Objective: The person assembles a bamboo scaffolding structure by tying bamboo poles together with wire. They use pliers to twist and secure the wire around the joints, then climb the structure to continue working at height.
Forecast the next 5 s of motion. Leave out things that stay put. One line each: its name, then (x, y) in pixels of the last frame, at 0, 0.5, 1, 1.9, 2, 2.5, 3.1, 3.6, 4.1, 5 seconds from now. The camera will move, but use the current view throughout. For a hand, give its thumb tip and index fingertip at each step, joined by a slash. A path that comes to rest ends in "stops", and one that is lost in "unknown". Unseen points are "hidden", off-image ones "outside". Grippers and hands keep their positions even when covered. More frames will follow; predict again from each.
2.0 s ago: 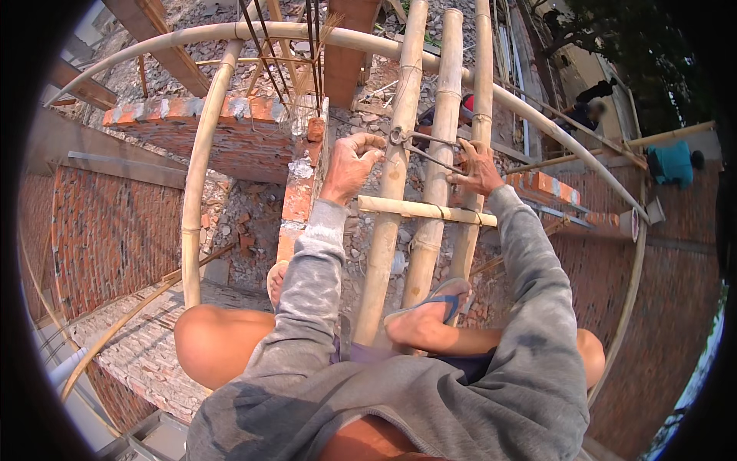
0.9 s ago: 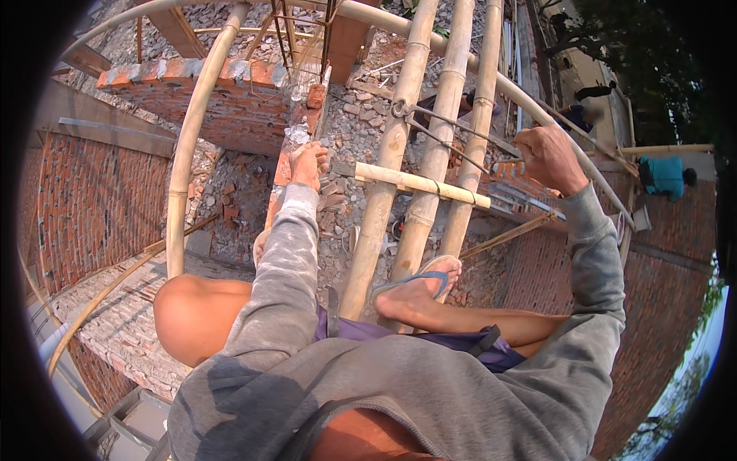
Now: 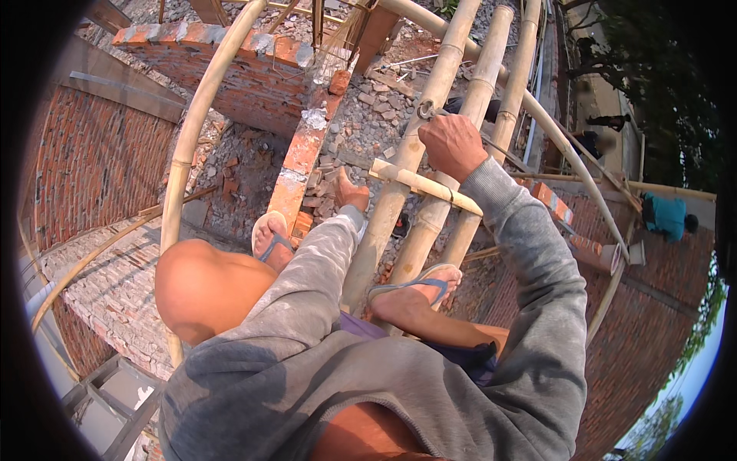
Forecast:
long metal pliers: (431, 112) (431, 112) (431, 112) (431, 112) (431, 112) (431, 112) (431, 112) (431, 112) (431, 112) (453, 127)
thin tie wire: (472, 168) (405, 164) (409, 179) (404, 184) (404, 185) (404, 179) (414, 188) (422, 192) (418, 182) (421, 193)
left hand: (359, 188)/(342, 165) (390, 191)/(391, 188) (386, 188)/(391, 189) (386, 193)/(390, 189) (385, 192)/(390, 189) (386, 194)/(390, 189) (401, 200)/(422, 184) (409, 191)/(420, 184) (413, 187)/(418, 181) (420, 198)/(425, 179)
right hand: (437, 141)/(436, 142) (429, 163)/(424, 158) (422, 199)/(424, 196) (409, 213)/(414, 207) (408, 214)/(413, 208) (405, 206)/(411, 200) (418, 188)/(414, 198) (426, 203)/(428, 198) (427, 188)/(430, 184) (472, 161)/(476, 125)

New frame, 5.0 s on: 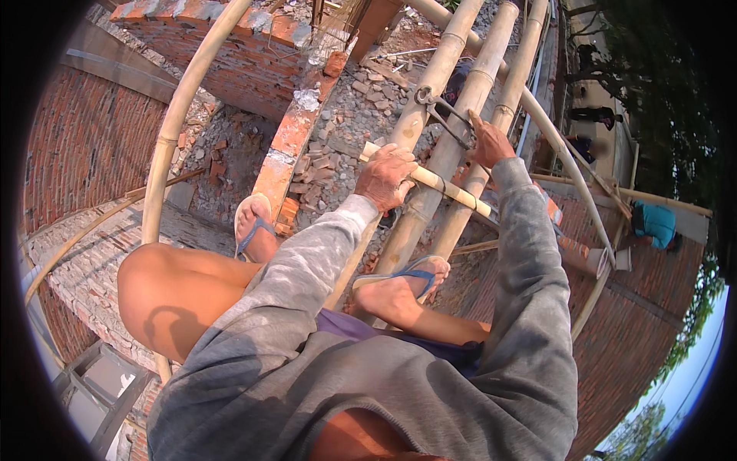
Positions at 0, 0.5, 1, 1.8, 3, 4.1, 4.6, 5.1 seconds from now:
long metal pliers: (449, 116) (469, 175) (446, 196) (451, 194) (445, 211) (450, 107) (358, 72) (374, 77)
left hand: (410, 186)/(417, 167) (392, 148)/(386, 148) (391, 151)/(387, 149) (385, 156)/(379, 147) (384, 153)/(382, 151) (385, 168)/(379, 149) (389, 116)/(376, 96) (404, 102)/(391, 98)
right hand: (466, 153)/(473, 117) (496, 204)/(488, 188) (487, 227)/(472, 192) (490, 233)/(505, 215) (485, 260)/(496, 264) (531, 115)/(498, 85) (388, 55)/(360, 54) (359, 20)/(372, 7)

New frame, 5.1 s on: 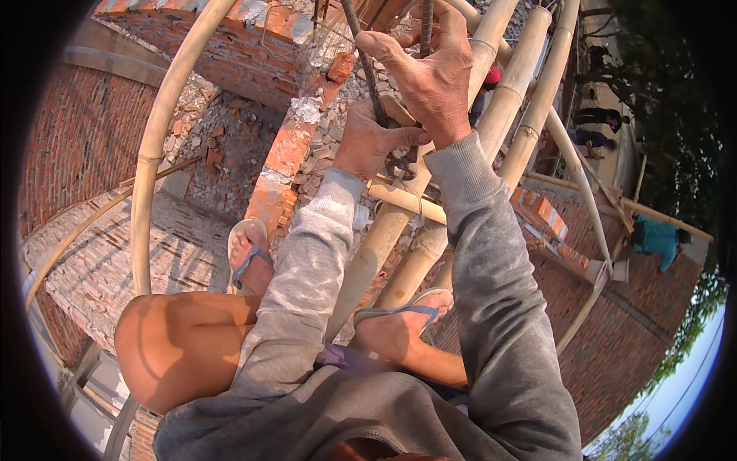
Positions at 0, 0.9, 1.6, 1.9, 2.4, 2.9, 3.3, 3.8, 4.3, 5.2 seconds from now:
long metal pliers: (397, 115) (409, 119) (395, 115) (391, 114) (387, 122) (386, 120) (382, 121) (373, 111) (378, 119) (414, 99)
left hand: (426, 134)/(410, 125) (390, 171)/(389, 146) (407, 148)/(396, 133) (406, 146)/(397, 139) (403, 156)/(396, 145) (403, 153)/(390, 137) (403, 150)/(389, 136) (390, 154)/(387, 136) (398, 156)/(391, 137) (427, 106)/(419, 104)
right hand: (379, 26)/(397, 7) (436, 22)/(423, 13) (393, 39)/(400, 49) (383, 36)/(386, 43) (370, 43)/(372, 60) (368, 45)/(377, 72) (359, 46)/(360, 72) (355, 71)/(360, 78) (367, 70)/(371, 58) (414, 43)/(424, 65)

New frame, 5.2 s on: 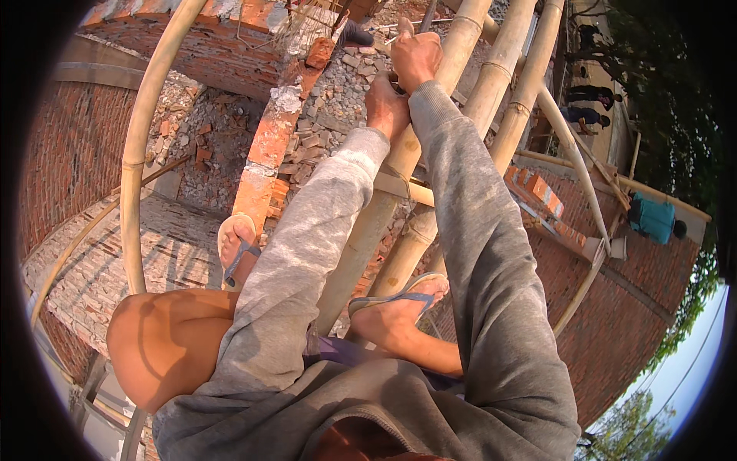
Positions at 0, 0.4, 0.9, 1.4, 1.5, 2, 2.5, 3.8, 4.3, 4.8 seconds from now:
long metal pliers: (397, 81) (382, 73) (381, 103) (377, 91) (370, 91) (380, 101) (363, 98) (371, 96) (376, 96) (372, 108)
left hand: (412, 87)/(403, 85) (410, 91)/(399, 86) (396, 115)/(380, 110) (387, 102)/(370, 101) (388, 105)/(371, 105) (390, 105)/(390, 103) (388, 105)/(386, 108) (394, 111)/(389, 108) (394, 111)/(384, 114) (392, 120)/(384, 120)
right hand: (395, 23)/(406, 45) (362, 36)/(371, 45) (360, 60)/(371, 61) (352, 54)/(380, 53) (346, 64)/(371, 62) (361, 54)/(381, 64) (342, 54)/(339, 64) (356, 55)/(353, 59) (346, 63)/(366, 62) (362, 72)/(362, 77)

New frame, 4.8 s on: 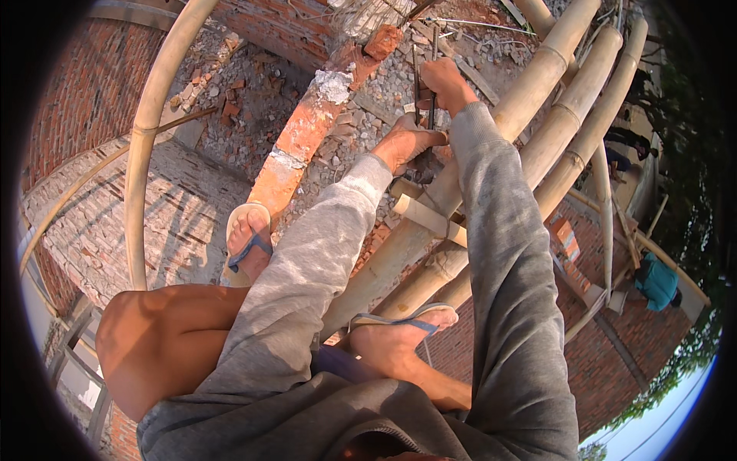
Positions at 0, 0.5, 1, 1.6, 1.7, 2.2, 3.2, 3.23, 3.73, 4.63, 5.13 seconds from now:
long metal pliers: (425, 115) (421, 117) (425, 123) (427, 119) (425, 120) (424, 127) (576, 253) (563, 250) (495, 326) (457, 286) (473, 276)
left hand: (446, 139)/(436, 134) (443, 141)/(441, 143) (438, 133)/(428, 125) (448, 140)/(436, 135) (444, 139)/(433, 136) (441, 138)/(440, 150) (526, 239)/(550, 213) (518, 246)/(538, 227) (512, 322)/(506, 291) (430, 181)/(426, 174) (429, 180)/(425, 170)
right hand: (421, 71)/(419, 76) (403, 64)/(406, 88) (414, 62)/(438, 71) (423, 62)/(415, 78) (421, 65)/(414, 78) (414, 66)/(425, 77) (594, 271)/(586, 229) (559, 292)/(556, 252) (498, 362)/(501, 342) (459, 334)/(475, 299) (486, 330)/(501, 324)

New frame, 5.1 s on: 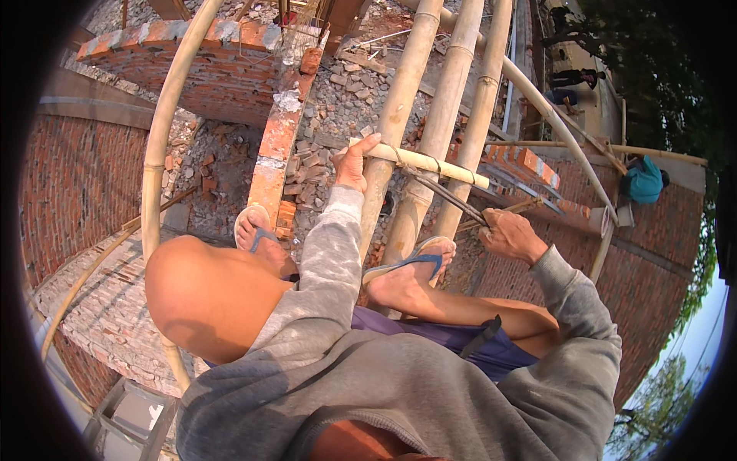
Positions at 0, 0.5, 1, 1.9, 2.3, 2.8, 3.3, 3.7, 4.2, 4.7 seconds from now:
long metal pliers: (442, 192) (441, 193) (434, 199) (437, 207) (496, 197) (472, 119) (437, 106) (442, 110) stops
left hand: (376, 137)/(374, 137) (376, 140)/(373, 139) (378, 139)/(375, 141) (377, 134)/(374, 136) (397, 163)/(354, 147) (399, 170)/(363, 156) (289, 38)/(263, 38) (310, 34)/(277, 34) (298, 33)/(278, 34) (299, 34)/(290, 36)
right hand: (478, 235)/(491, 226) (481, 235)/(489, 225) (467, 249)/(476, 240) (460, 245)/(452, 251) (524, 244)/(516, 244) (495, 172)/(511, 167) (459, 143)/(469, 126) (363, 75)/(368, 62) (307, 81)/(315, 77) (457, 166)/(459, 167)

